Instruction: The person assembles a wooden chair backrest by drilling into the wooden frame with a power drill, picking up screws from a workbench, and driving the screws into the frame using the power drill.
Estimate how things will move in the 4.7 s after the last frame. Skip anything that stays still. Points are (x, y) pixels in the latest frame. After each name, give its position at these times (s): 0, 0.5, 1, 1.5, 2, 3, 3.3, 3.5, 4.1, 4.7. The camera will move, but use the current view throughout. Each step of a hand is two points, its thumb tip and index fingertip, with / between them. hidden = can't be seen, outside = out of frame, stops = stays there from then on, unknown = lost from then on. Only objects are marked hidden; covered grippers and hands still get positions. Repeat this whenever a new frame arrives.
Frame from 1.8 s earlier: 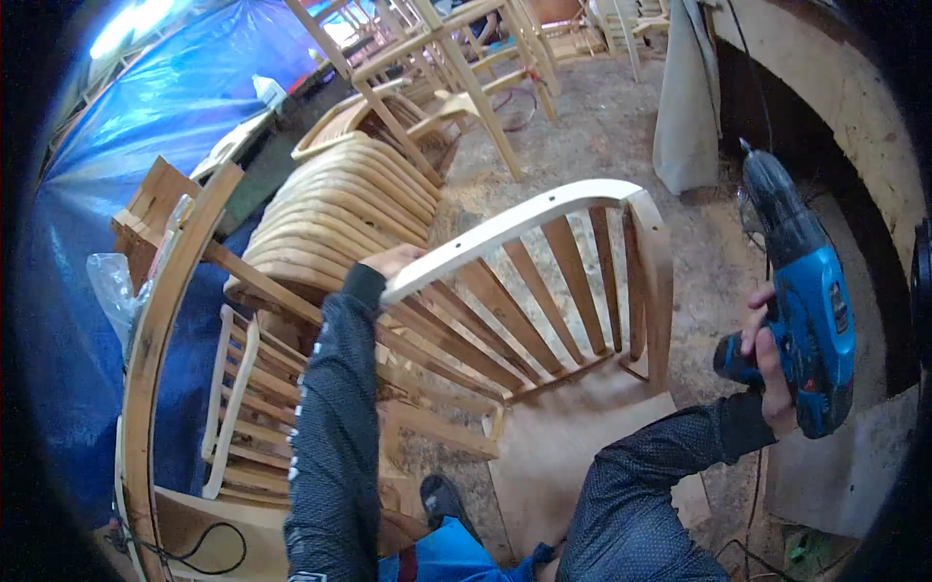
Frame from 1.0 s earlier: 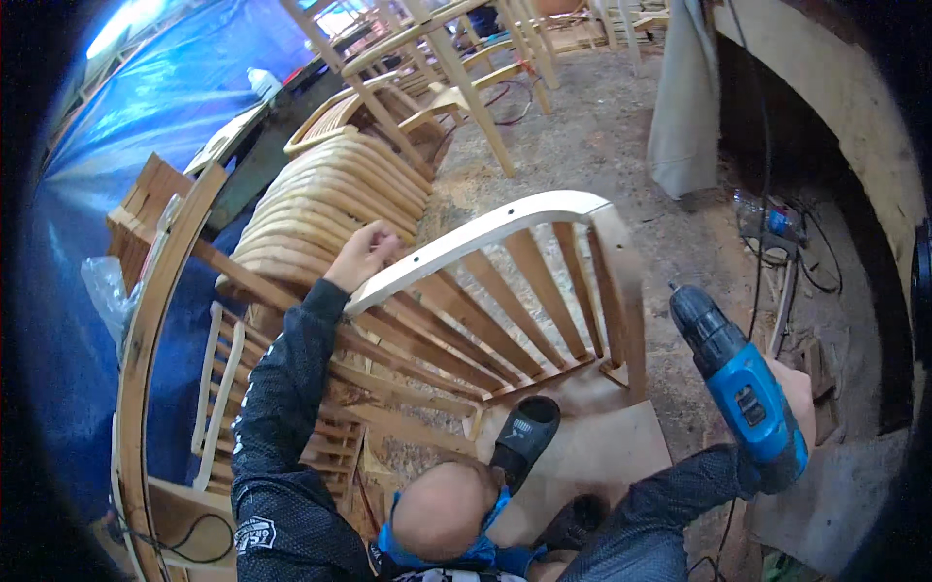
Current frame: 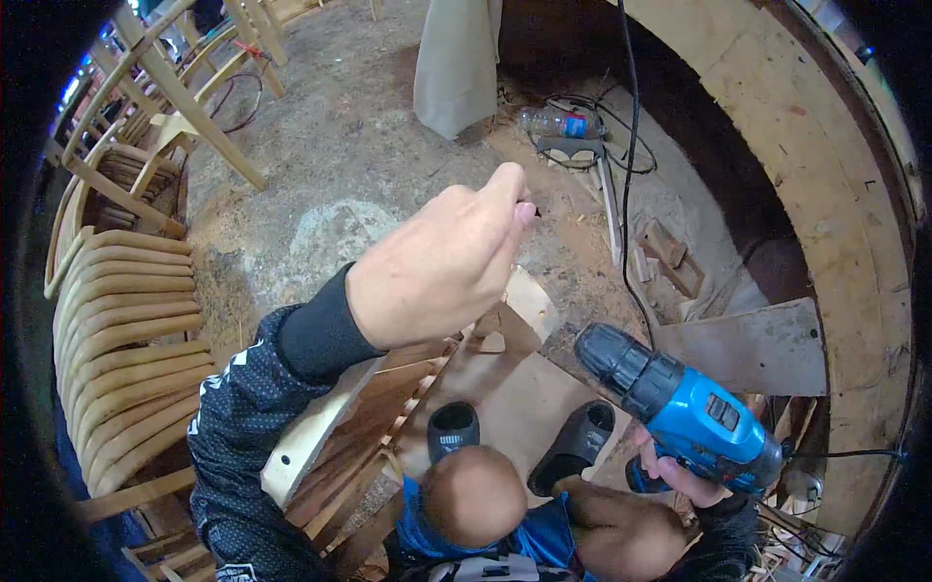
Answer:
blue cordless power drill: (693, 419) (678, 409) (712, 462) (723, 437) (717, 515) (712, 362) (756, 316) (729, 333) (728, 428) (648, 512)
slatted wooden chair backrest: (400, 386) (366, 383) (453, 326) (455, 305) (447, 300) (499, 327) (477, 328) (461, 347) (476, 333) (482, 308)
small black screw: (536, 212) (542, 218) hidden hidden hidden (504, 301) (527, 299) (542, 298) (537, 296) hidden
left hand: (521, 215)/(511, 209) (521, 229)/(512, 219) (497, 345)/(517, 299) (509, 308)/(512, 280) (520, 258)/(519, 260) (496, 290)/(487, 306) (546, 284)/(532, 285) (516, 314)/(516, 289) (493, 307)/(506, 285) (521, 244)/(507, 249)
right hand: (650, 470)/(645, 429) (649, 457)/(657, 425) (712, 455)/(672, 431) (708, 446)/(668, 397) (783, 406)/(697, 488) (760, 374)/(666, 338) (781, 315)/(705, 306) (741, 328)/(676, 326) (718, 420)/(676, 407) (621, 540)/(599, 507)

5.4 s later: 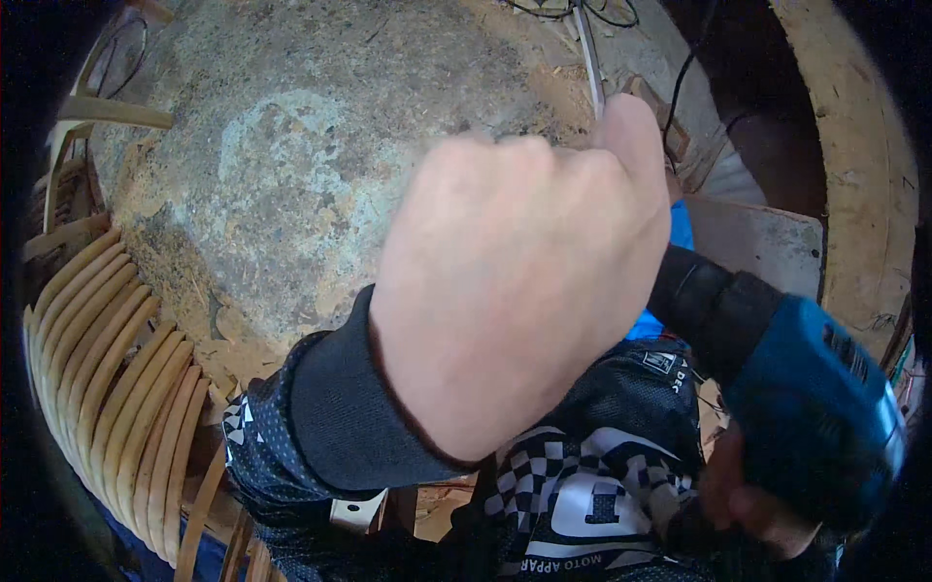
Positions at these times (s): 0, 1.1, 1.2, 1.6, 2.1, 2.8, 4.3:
blue cordless power drill: (794, 386) (705, 359) (704, 361) (717, 266) (632, 198) (691, 238) (734, 251)
slatted wooden chair backrest: (400, 502) (412, 380) (408, 361) (399, 362) (384, 354) (353, 354) (353, 354)
small black screw: hidden (601, 164) (580, 165) (548, 152) (585, 156) (584, 233) (572, 266)
left hand: (593, 195)/(578, 181) (570, 156)/(557, 168) (550, 168)/(539, 173) (518, 162)/(505, 159) (553, 179)/(559, 172) (564, 258)/(582, 245) (545, 273)/(591, 265)
right hand: (733, 465)/(704, 438) (704, 424)/(664, 400) (695, 430)/(651, 396) (690, 308)/(679, 283) (604, 224)/(598, 208) (662, 256)/(657, 237) (714, 265)/(699, 229)

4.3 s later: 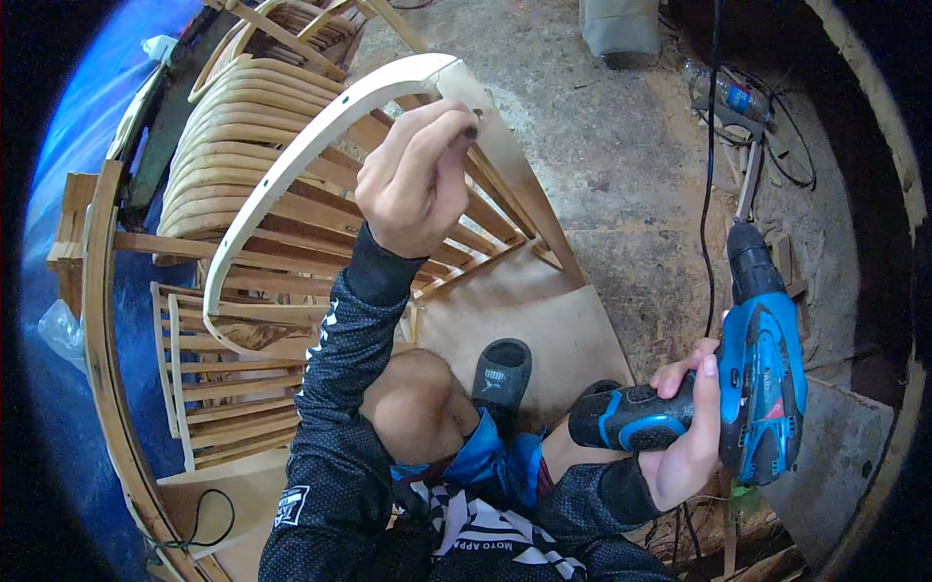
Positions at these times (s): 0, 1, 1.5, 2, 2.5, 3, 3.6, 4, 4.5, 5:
blue cordless power drill: (754, 371) (754, 371) (755, 370) (759, 368) (732, 368) (693, 378) (609, 337) (623, 342) (631, 342) (675, 412)
small black screw: (472, 131) (469, 129) (466, 145) (468, 137) (485, 138) (493, 142) (515, 144) (522, 144) (525, 146) (533, 180)
left hand: (457, 132)/(470, 119) (448, 126)/(462, 112) (450, 140)/(462, 127) (449, 136)/(459, 120) (466, 134)/(473, 119) (472, 139)/(476, 124) (499, 146)/(501, 129) (502, 147)/(503, 133) (506, 161)/(512, 139) (515, 200)/(523, 171)
right hand: (711, 360)/(723, 320) (707, 360)/(717, 331) (705, 357)/(718, 320) (719, 375)/(726, 315) (675, 385)/(692, 319) (612, 413)/(616, 369) (528, 378)/(545, 336) (537, 372)/(562, 334) (550, 376)/(573, 339) (596, 452)/(626, 415)

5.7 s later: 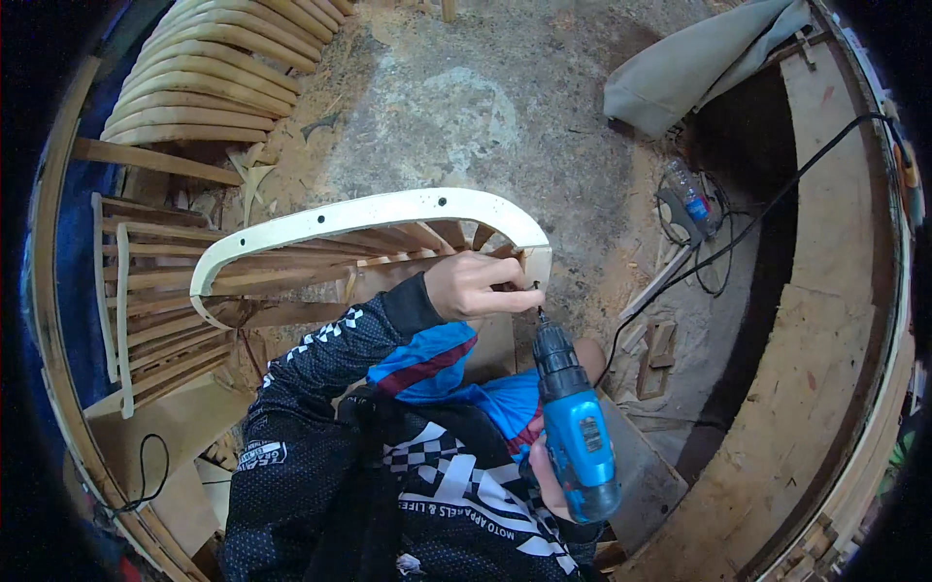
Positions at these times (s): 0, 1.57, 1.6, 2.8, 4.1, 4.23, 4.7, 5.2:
blue cordless power drill: (577, 434) (567, 436) (568, 435) (559, 435) (557, 403) (562, 398) (567, 407) (564, 417)
small black screw: (539, 300) (545, 298) (546, 297) (538, 300) (540, 280) (542, 281) (549, 285) (548, 290)
left hand: (509, 300)/(537, 299) (545, 302)/(562, 313) (546, 303)/(563, 315) (576, 475)/(592, 440) (522, 290)/(534, 293) (539, 290)/(558, 297) (550, 294)/(568, 308) (517, 261)/(515, 256)
right hand: (537, 446)/(542, 434) (531, 444)/(538, 434) (534, 443)/(540, 435) (535, 435)/(542, 435) (524, 414)/(534, 400) (526, 409)/(536, 401) (530, 415)/(538, 419) (533, 421)/(544, 425)

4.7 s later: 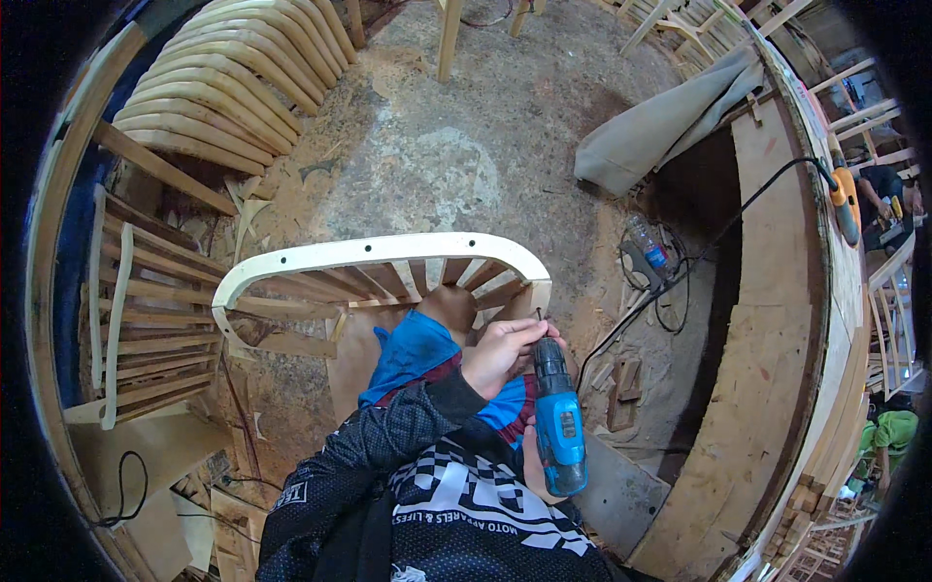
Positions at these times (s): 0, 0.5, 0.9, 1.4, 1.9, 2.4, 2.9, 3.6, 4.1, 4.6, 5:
blue cordless power drill: (558, 419) (556, 428) (553, 444) (543, 474) (541, 474) (542, 478) (545, 478) (542, 490) (566, 474) (547, 491) (549, 492)
slatted wooden chair backrest: (379, 285) (379, 285) (389, 290) (429, 288) (443, 295) (461, 293) (465, 296) (478, 286) (471, 289) stops
small black screw: (540, 316) (536, 323) (533, 335) (525, 365) (525, 381) (521, 407) hidden hidden hidden hidden hidden
left hand: (541, 323)/(555, 334) (522, 293)/(518, 290) (555, 253)/(524, 259) (563, 270)/(534, 302) (543, 290)/(543, 302) (536, 291)/(542, 302) (527, 295)/(538, 301) (552, 278)/(566, 270) (548, 278)/(559, 276) (529, 304)/(540, 297) (536, 304)/(550, 300)
right hand: (526, 429)/(533, 432) (529, 433)/(538, 437) (522, 450)/(532, 449) (514, 473)/(526, 463) (510, 474)/(523, 452) (511, 478)/(521, 454) (518, 478)/(526, 453) (520, 485)/(526, 463) (535, 476)/(539, 458) (530, 478)/(534, 458) (513, 470)/(515, 455)

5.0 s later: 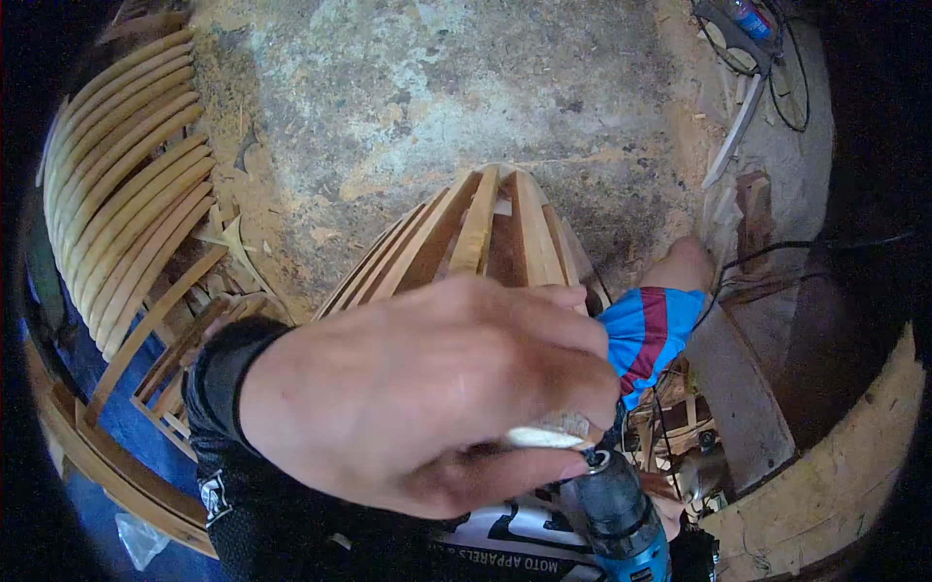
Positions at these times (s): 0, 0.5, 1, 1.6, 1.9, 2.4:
blue cordless power drill: (626, 541) (630, 553) (616, 542) (602, 543) (631, 493) (645, 354)
slatted wooden chair backrest: (466, 276) (467, 266) (522, 276) (519, 266) (496, 365) (423, 447)
left hand: (553, 471)/(596, 432) (569, 471)/(608, 424) (549, 478)/(589, 433) (549, 469)/(589, 430) (542, 431)/(561, 397) (523, 381)/(521, 352)
right hand: (596, 501)/(600, 482) (606, 518)/(602, 495) (591, 524)/(602, 489) (587, 519)/(599, 487) (597, 490)/(615, 465) (609, 373)/(624, 361)

